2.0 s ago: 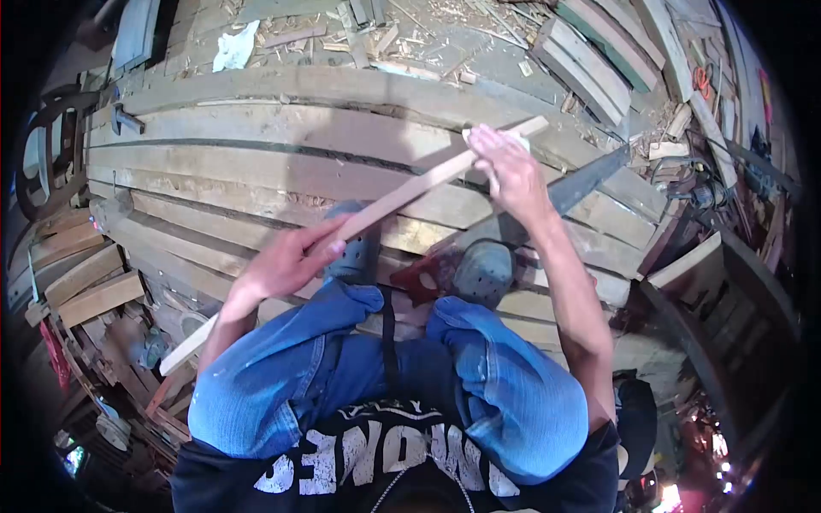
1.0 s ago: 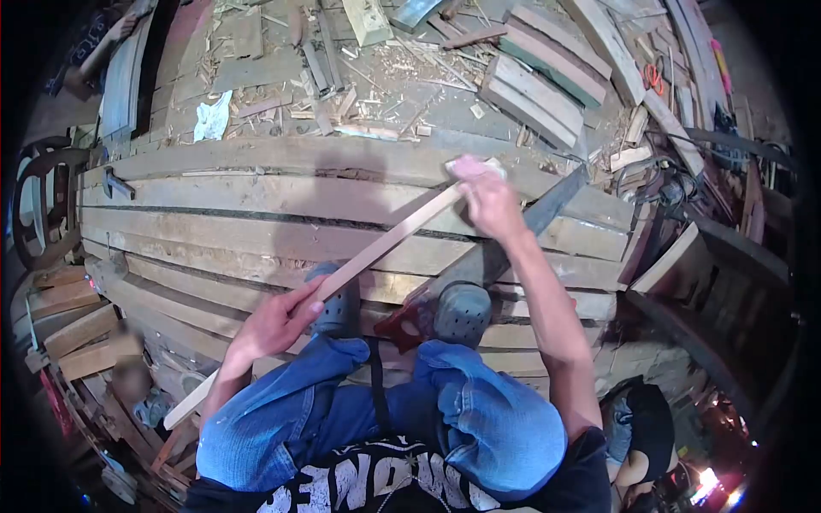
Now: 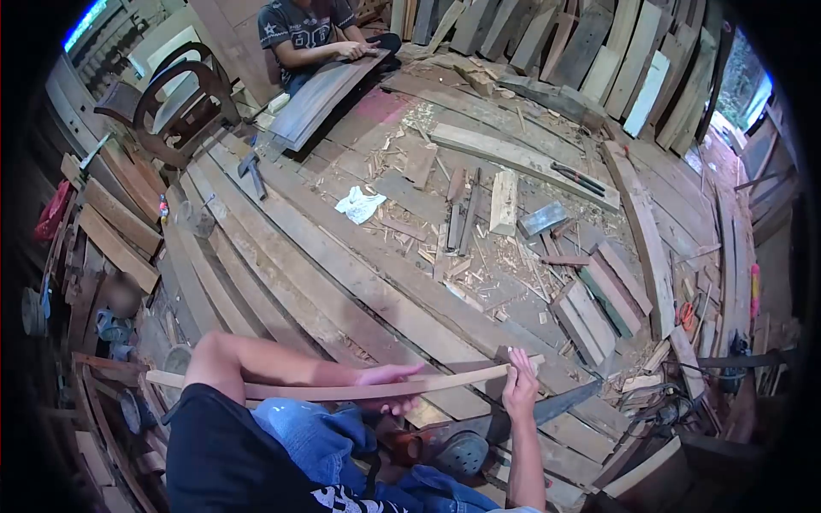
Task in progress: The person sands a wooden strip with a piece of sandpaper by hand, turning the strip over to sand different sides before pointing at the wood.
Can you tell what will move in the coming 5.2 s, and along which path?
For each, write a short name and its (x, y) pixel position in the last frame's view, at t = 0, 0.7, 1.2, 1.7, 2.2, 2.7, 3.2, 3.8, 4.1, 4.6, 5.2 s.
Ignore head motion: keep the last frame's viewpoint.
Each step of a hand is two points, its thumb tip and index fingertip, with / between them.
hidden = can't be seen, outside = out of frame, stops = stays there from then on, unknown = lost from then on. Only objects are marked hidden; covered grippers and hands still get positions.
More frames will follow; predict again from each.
long thin wooden strip: (359, 392) (351, 394) (359, 395) (403, 389) (380, 390) (400, 390) (348, 395) (401, 389) (414, 387) (420, 389) (413, 391)
piece of sandpaper: (518, 358) (519, 363) (508, 365) (508, 364) (486, 366) (517, 360) (467, 373) (498, 366) (524, 362) (499, 372) (472, 378)
left hand: (422, 366)/(419, 403) (428, 385)/(435, 394) (424, 386)/(436, 390) (423, 383)/(434, 384) (422, 383)/(433, 385) (422, 384)/(433, 383) (422, 387)/(435, 386) (423, 382)/(435, 384) (421, 384)/(431, 382) (424, 386)/(435, 383) (417, 395)/(434, 384)
right hand: (514, 367)/(513, 355) (511, 370)/(511, 356) (500, 378)/(498, 360) (495, 375)/(495, 363) (478, 379)/(476, 365) (505, 370)/(504, 356) (456, 387)/(451, 372) (482, 380)/(483, 364) (510, 370)/(510, 355) (496, 378)/(490, 365) (459, 391)/(461, 375)

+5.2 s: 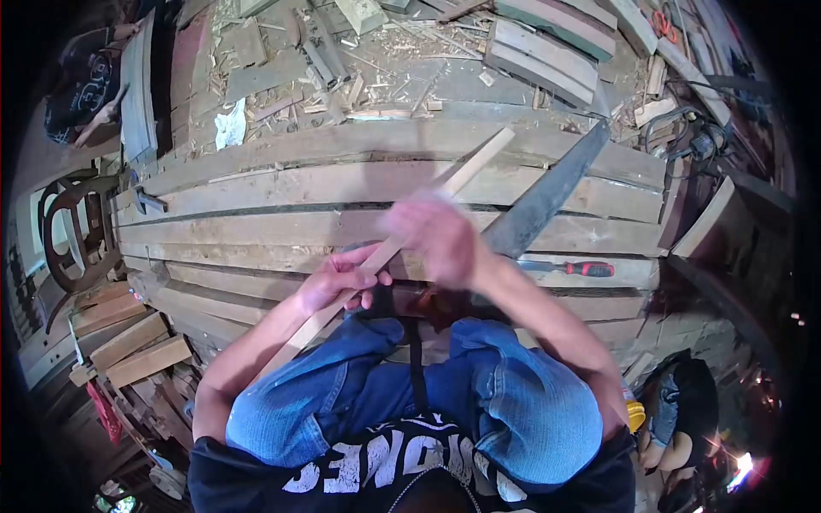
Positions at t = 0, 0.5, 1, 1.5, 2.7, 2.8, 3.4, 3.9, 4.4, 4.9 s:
piece of sandpaper: (414, 213) (435, 184) (463, 171) (433, 179) (459, 165) (434, 191) (395, 230) (410, 206) (383, 247) (398, 234)
left hand: (368, 276)/(386, 244) (369, 282)/(387, 246) (366, 279)/(386, 242) (367, 281)/(386, 243) (367, 280)/(387, 246) (369, 281)/(387, 246) (368, 278)/(388, 251) (368, 279)/(387, 256) (369, 281)/(382, 267) (372, 281)/(391, 249)
right hand: (410, 239)/(396, 220) (439, 207)/(425, 192) (457, 201)/(435, 182) (438, 205)/(418, 193) (451, 183)/(438, 174) (437, 206)/(422, 197) (408, 260)/(371, 248) (423, 236)/(399, 216) (388, 283)/(355, 251) (407, 253)/(382, 234)

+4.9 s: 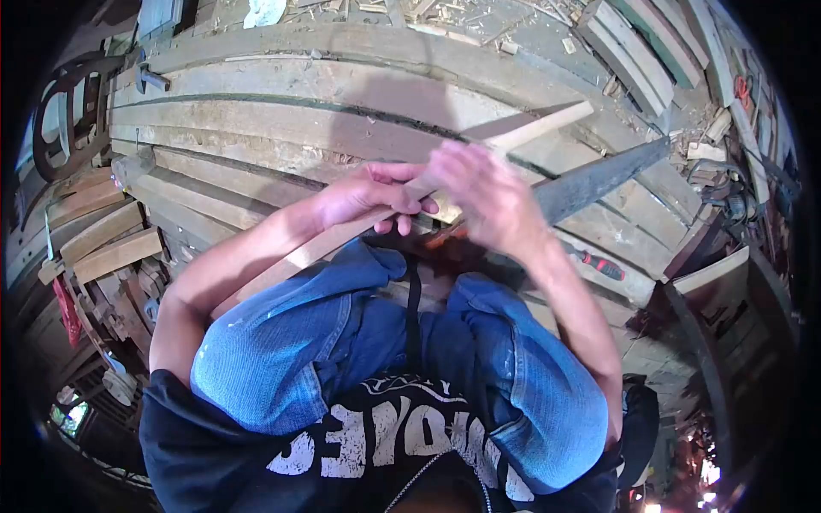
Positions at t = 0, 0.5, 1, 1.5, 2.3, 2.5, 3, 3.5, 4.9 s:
piece of sandpaper: (459, 163) (475, 156) (513, 135) (509, 142) (526, 134) (505, 137) (498, 112) (496, 137) (497, 138)
right hand: (460, 188)/(442, 157) (461, 185)/(449, 153) (499, 163)/(491, 138) (491, 165)/(485, 140) (501, 151)/(500, 121) (495, 161)/(492, 112) (472, 127)/(518, 77) (526, 158)/(489, 122) (501, 177)/(485, 148)

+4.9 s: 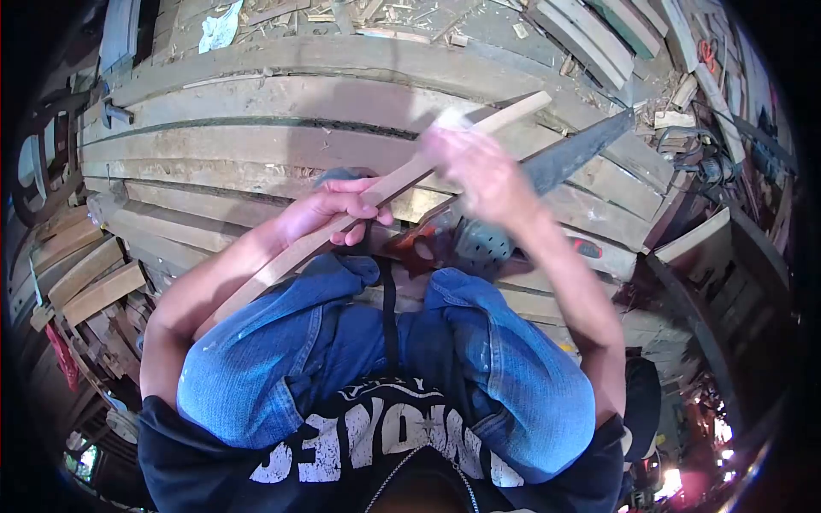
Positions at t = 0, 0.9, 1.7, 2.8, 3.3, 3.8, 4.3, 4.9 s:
piece of sandpaper: (448, 132) (477, 130) (473, 143) (473, 113) (522, 93) (491, 106) (494, 107) (469, 120)
left hand: (368, 209)/(396, 192) (388, 209)/(399, 208) (389, 213)/(400, 211) (384, 209)/(394, 173) (380, 208)/(389, 185) (379, 206)/(389, 186) (377, 210)/(387, 188) (373, 211)/(386, 190)
right hand: (456, 171)/(436, 144) (488, 154)/(471, 137) (481, 169)/(469, 151) (477, 150)/(467, 120) (524, 116)/(516, 96) (504, 135)/(492, 117) (500, 137)/(490, 117) (476, 152)/(462, 131)

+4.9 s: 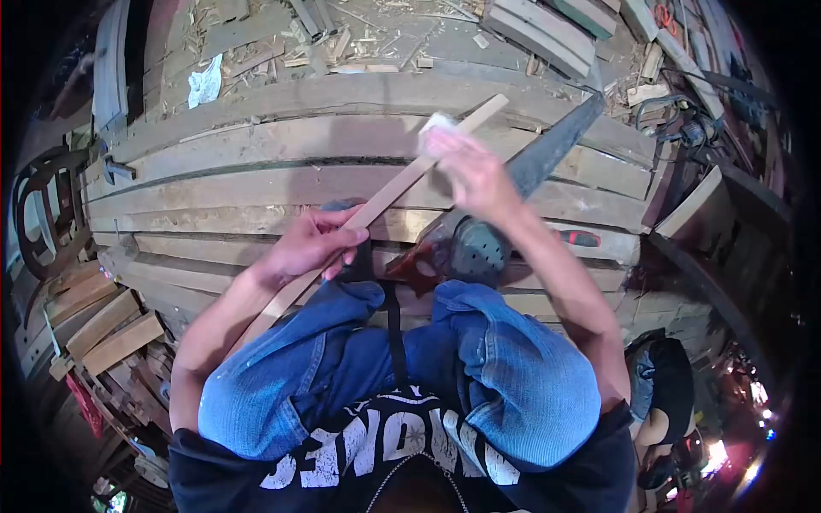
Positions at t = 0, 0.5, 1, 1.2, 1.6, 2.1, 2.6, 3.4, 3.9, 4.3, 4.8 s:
piece of sandpaper: (439, 136) (497, 96) (394, 176) (458, 115) (389, 171) (434, 128) (398, 155) (471, 100) (418, 137) (473, 97) (397, 166)
right hand: (451, 164)/(434, 148) (506, 112)/(494, 100) (419, 183)/(398, 173) (460, 148)/(449, 132) (410, 200)/(386, 182) (450, 159)/(427, 136) (424, 185)/(398, 169) (478, 125)/(466, 111) (443, 163)/(422, 149) (479, 123)/(466, 106) (421, 186)/(403, 171)

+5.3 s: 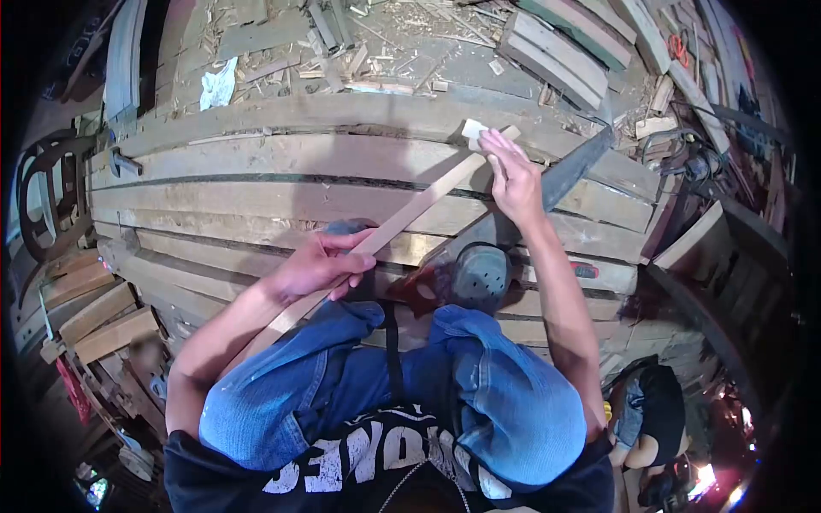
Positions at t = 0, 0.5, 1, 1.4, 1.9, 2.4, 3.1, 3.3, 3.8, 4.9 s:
piece of sandpaper: (478, 135) (467, 143) (468, 139) (388, 203) (477, 133) (419, 178) (463, 137) (474, 132) (421, 180) (462, 149)
right hand: (491, 156)/(481, 142) (485, 165)/(473, 152) (479, 168)/(470, 155) (422, 224)/(396, 214) (488, 164)/(476, 150) (454, 198)/(439, 187) (478, 158)/(470, 147) (490, 150)/(482, 138) (446, 204)/(430, 191) (467, 192)/(456, 173)

